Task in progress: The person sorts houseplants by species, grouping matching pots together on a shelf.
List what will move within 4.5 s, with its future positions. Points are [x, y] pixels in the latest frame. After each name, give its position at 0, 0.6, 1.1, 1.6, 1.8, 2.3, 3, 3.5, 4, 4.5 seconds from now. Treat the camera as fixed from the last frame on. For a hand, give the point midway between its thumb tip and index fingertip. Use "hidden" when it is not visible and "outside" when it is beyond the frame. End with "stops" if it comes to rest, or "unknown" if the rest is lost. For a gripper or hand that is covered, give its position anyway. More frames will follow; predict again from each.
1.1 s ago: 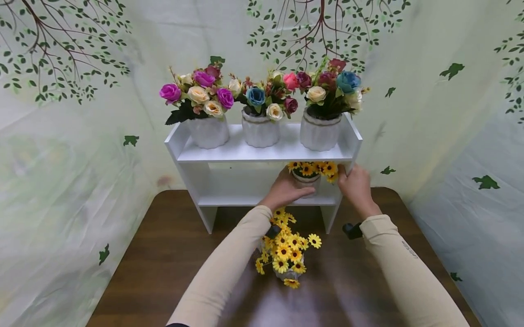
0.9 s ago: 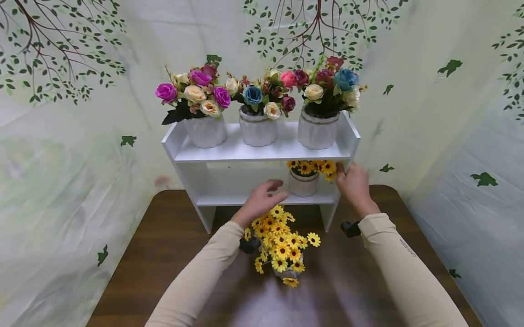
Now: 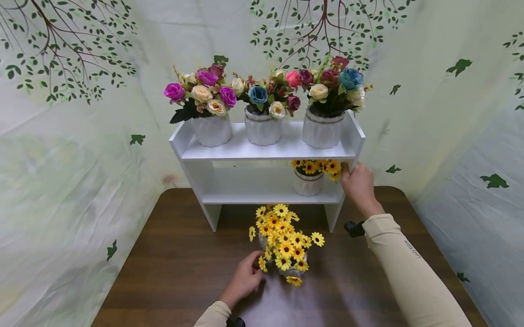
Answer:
white pot of yellow daisies: [292, 255] [292, 255] [292, 255] [292, 256] [292, 256] [289, 264] [250, 233] [227, 214] [236, 186] [246, 177]
left hand: [257, 260] [275, 260] [284, 267] [291, 261] [290, 262] [288, 269] [255, 242] [231, 224] [238, 193] [249, 181]

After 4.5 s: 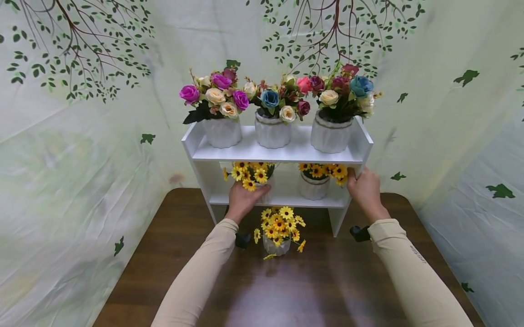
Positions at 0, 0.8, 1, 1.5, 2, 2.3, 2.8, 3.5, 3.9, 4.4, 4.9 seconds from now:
white pot of yellow daisies: [253, 179] [274, 177] stops
white pot of yellow daisies: [278, 232] [278, 232] [278, 232] [278, 232] [278, 232] [278, 232] [278, 231] [279, 233] [274, 237] [265, 232] [244, 211]
left hand: [256, 183] [268, 170] [268, 170] [260, 173] [232, 215] [243, 238] [268, 237] [272, 238] [266, 241] [255, 237] [237, 217]

